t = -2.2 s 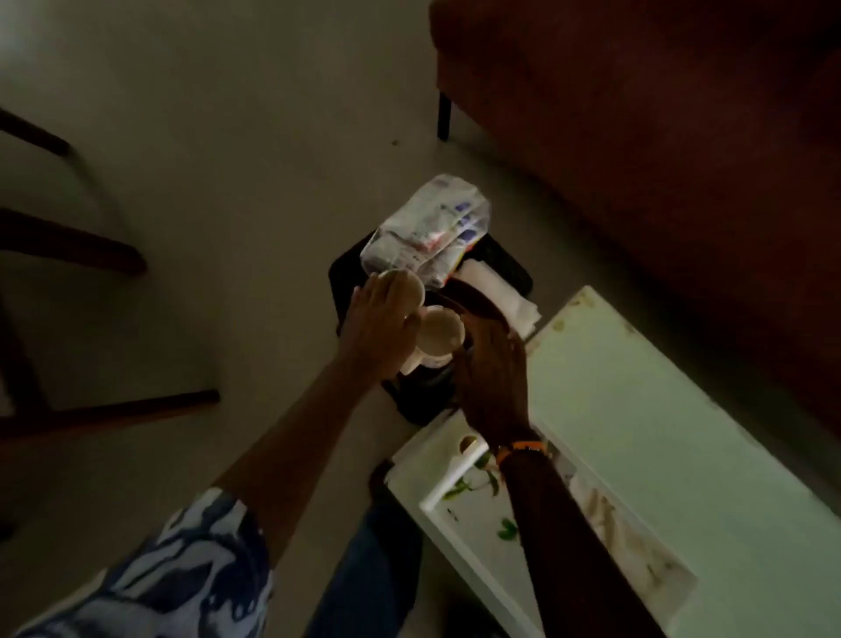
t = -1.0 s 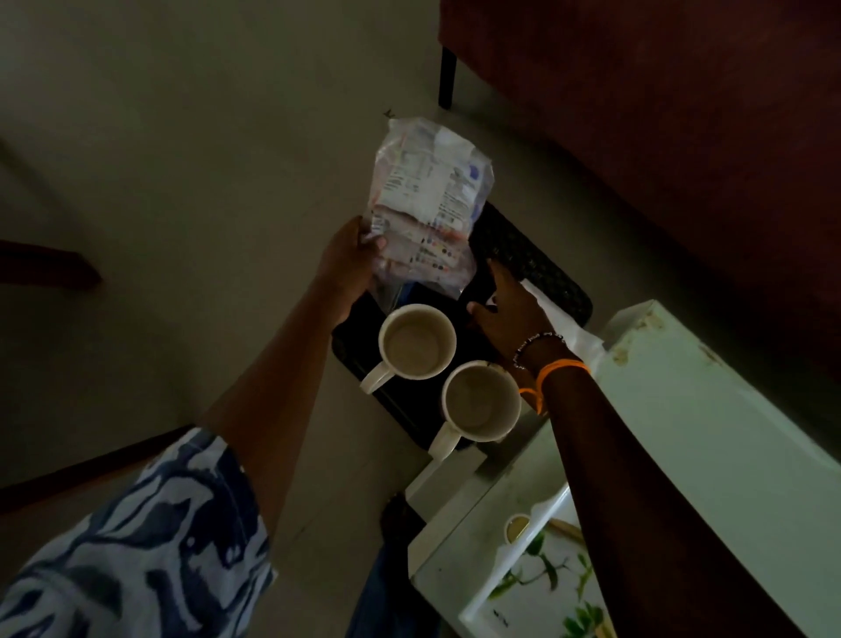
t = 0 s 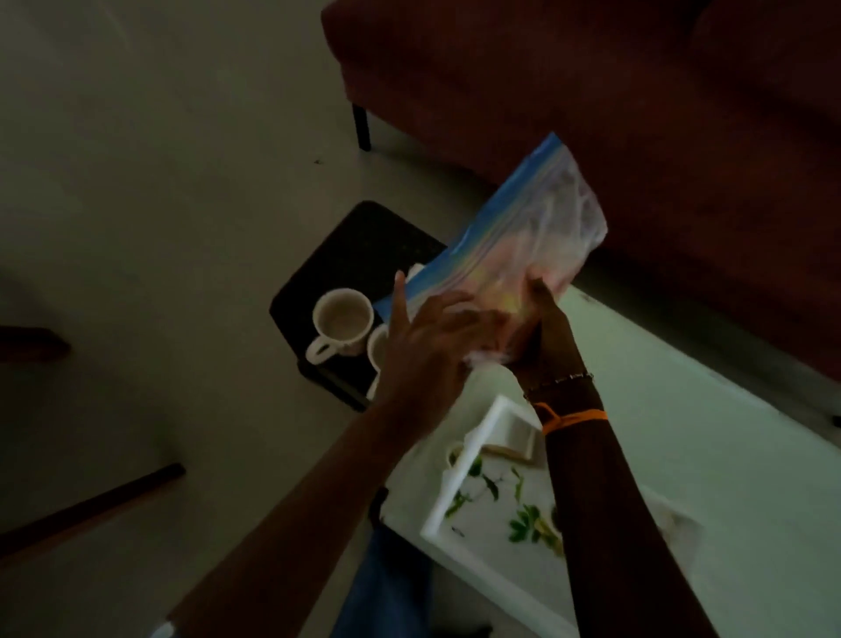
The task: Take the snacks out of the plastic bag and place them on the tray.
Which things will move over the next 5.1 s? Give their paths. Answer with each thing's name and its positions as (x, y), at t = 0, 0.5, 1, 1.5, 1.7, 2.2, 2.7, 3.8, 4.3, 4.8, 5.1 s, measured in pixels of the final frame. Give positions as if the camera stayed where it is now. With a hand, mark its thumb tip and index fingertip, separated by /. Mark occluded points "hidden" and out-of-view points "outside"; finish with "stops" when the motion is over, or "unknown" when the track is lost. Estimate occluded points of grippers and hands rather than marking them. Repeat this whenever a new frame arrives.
clear zip bag with blue seal: (510, 257) (638, 628) outside outside outside outside outside outside outside outside outside
left hand: (478, 347)/(501, 323) (584, 569)/(562, 519) outside outside outside outside outside outside outside outside outside/(619, 631)
right hand: (521, 275)/(498, 282) (641, 613)/(638, 581) outside outside outside outside/(524, 622) outside outside outside/(496, 637) outside outside

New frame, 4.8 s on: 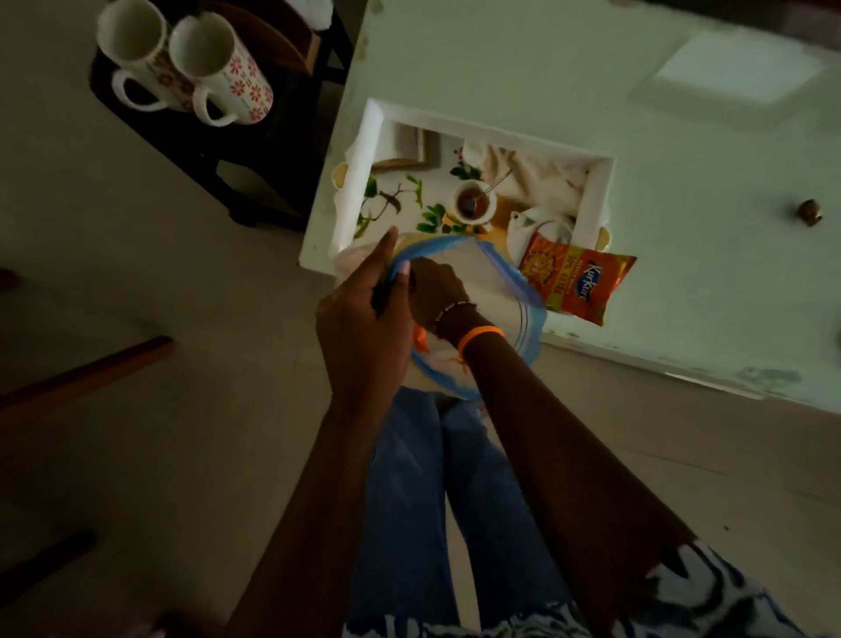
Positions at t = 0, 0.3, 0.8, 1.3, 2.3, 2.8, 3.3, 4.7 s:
clear zip bag with blue seal: (480, 296) (461, 265) (498, 258) (496, 247) (486, 254) (437, 292) (399, 305) (365, 272)
orange Kurkure snack packet: (420, 337) (516, 249) (561, 222) (598, 200) stops
orange Kurkure snack packet: hidden hidden hidden hidden hidden (398, 310) (374, 308) (481, 259)
left hand: (402, 262)/(388, 225) (476, 230)/(445, 183) (480, 253)/(466, 192) (473, 241)/(458, 181) (456, 252)/(442, 198) (355, 300)/(347, 233) (327, 301)/(318, 249) (275, 283)/(272, 242)
right hand: (401, 277)/(398, 290) (549, 259)/(548, 231) unknown

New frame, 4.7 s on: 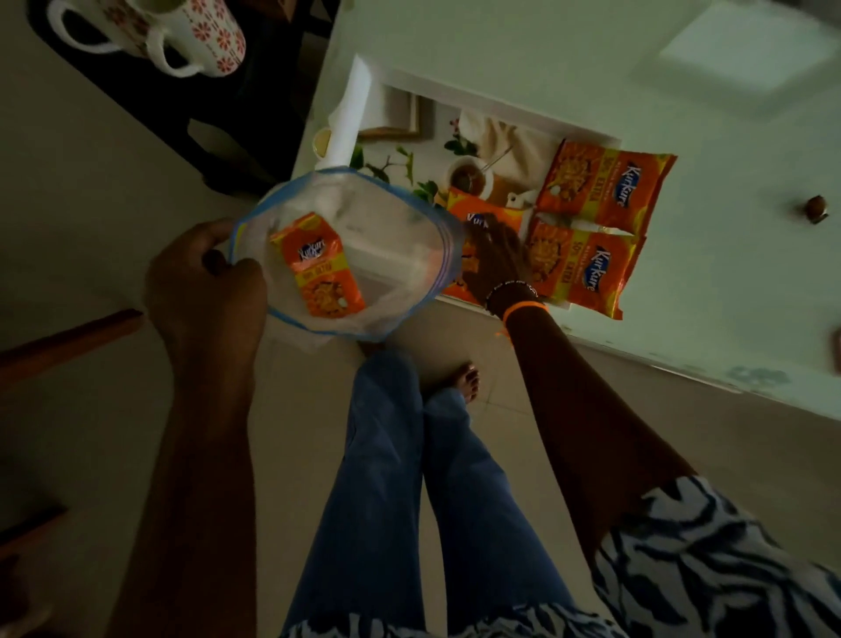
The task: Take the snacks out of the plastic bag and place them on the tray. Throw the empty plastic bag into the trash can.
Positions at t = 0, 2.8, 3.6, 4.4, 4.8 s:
clear zip bag with blue seal: (348, 257) (380, 175) (449, 230) (537, 270) (579, 313)
orange Kurkure snack packet: (318, 266) (522, 125) stops
left hand: (242, 266)/(241, 217) (385, 165)/(350, 97) (383, 173)/(328, 158) (444, 236)/(423, 150) (513, 229)/(518, 211)
right hand: (465, 272)/(473, 221) (503, 213)/(493, 194) (531, 220)/(533, 221) (625, 326)/(672, 266) (663, 350)/(672, 337)

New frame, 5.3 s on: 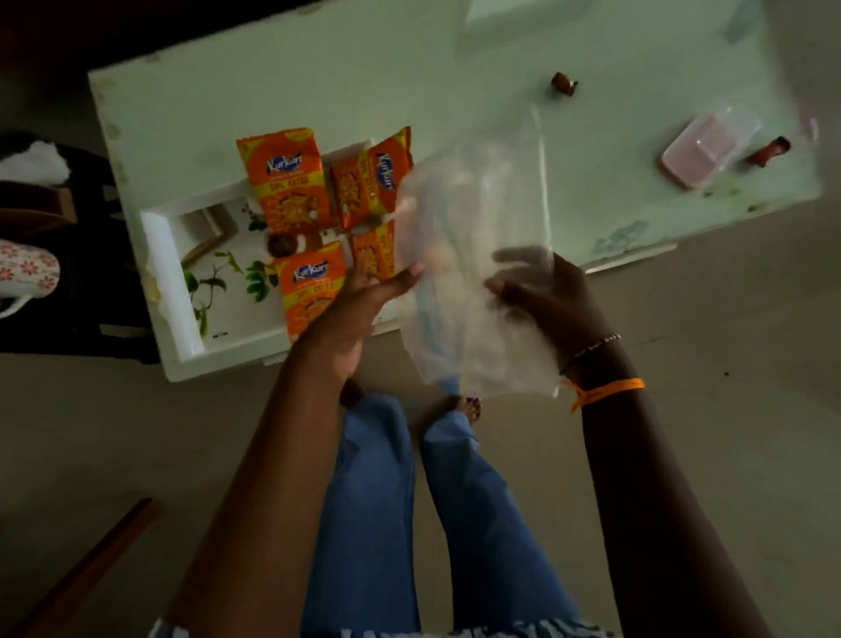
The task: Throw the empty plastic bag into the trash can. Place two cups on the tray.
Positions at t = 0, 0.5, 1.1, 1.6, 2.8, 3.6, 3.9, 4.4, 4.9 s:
clear zip bag with blue seal: (476, 263) (602, 251) (689, 71) outside (804, 91) outside hidden hidden hidden
left hand: (430, 271)/(400, 246) (526, 257)/(550, 258) (574, 121)/(606, 116) (806, 33)/outside (814, 44)/outside (565, 135)/(591, 106) (365, 247)/(374, 223) (99, 268)/(79, 241) outside
right hand: (490, 286)/(490, 264) (620, 253)/(618, 222) (753, 97)/(651, 110) outside (799, 99)/(775, 112) (599, 108)/(601, 108) (389, 206)/(390, 214) (113, 232)/(90, 240) outside

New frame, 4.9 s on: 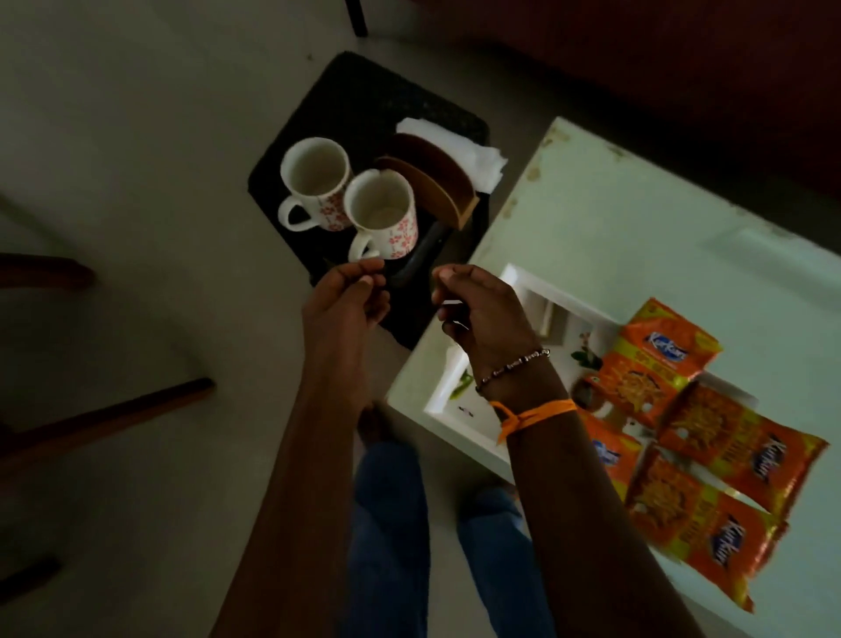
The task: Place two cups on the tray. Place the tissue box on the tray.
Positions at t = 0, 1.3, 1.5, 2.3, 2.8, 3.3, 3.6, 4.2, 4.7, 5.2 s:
white mug with red flowers: (317, 182) (345, 249) (400, 311) (494, 391) (490, 397) (490, 397) (485, 402) stops
white mug with red flowers and chipped rim: (381, 212) (423, 272) (487, 333) (562, 424) (559, 430) (559, 427) (558, 428) stops
wooden napkin holder: (428, 180) (428, 180) (428, 180) (428, 180) (428, 180) (428, 180) (424, 180) (417, 181) (509, 283) (537, 347)
left hand: (367, 278)/(383, 261) (321, 266)/(331, 285) (377, 332)/(389, 356) (470, 410)/(481, 413) (475, 416)/(477, 419) (465, 393)/(457, 387) (423, 306)/(414, 288) (367, 194)/(365, 178) (434, 259)/(436, 241) (496, 332)/(508, 335)
right hand: (438, 273)/(430, 278) (432, 297)/(410, 316) (493, 361)/(470, 384) (559, 447)/(545, 465) (552, 453)/(541, 475) (569, 431)/(569, 466) (509, 323)/(508, 341) (415, 184)/(437, 143) (520, 299)/(550, 278) (564, 374)/(582, 342)

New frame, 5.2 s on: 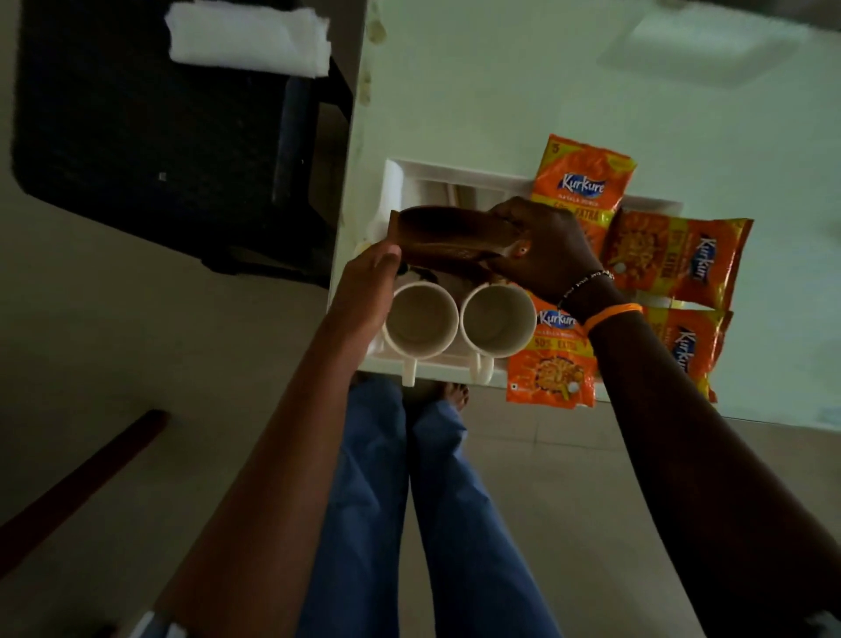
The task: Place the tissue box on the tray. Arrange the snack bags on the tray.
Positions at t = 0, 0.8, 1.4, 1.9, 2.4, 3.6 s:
wooden napkin holder: (455, 239) (448, 251) (444, 265) stops
folded white tissues: (248, 38) (248, 38) (255, 42) (328, 96) (465, 225) (444, 252)
left hand: (392, 243)/(409, 240) (405, 241)/(414, 275) (210, 92)/(232, 84) (248, 121)/(248, 122) (407, 229)/(405, 206) (406, 243)/(405, 216)
right hand: (483, 258)/(490, 215) (469, 267)/(472, 226) (303, 58)/(353, 66) (364, 93)/(364, 79) (524, 223)/(524, 202) (550, 272)/(559, 255)

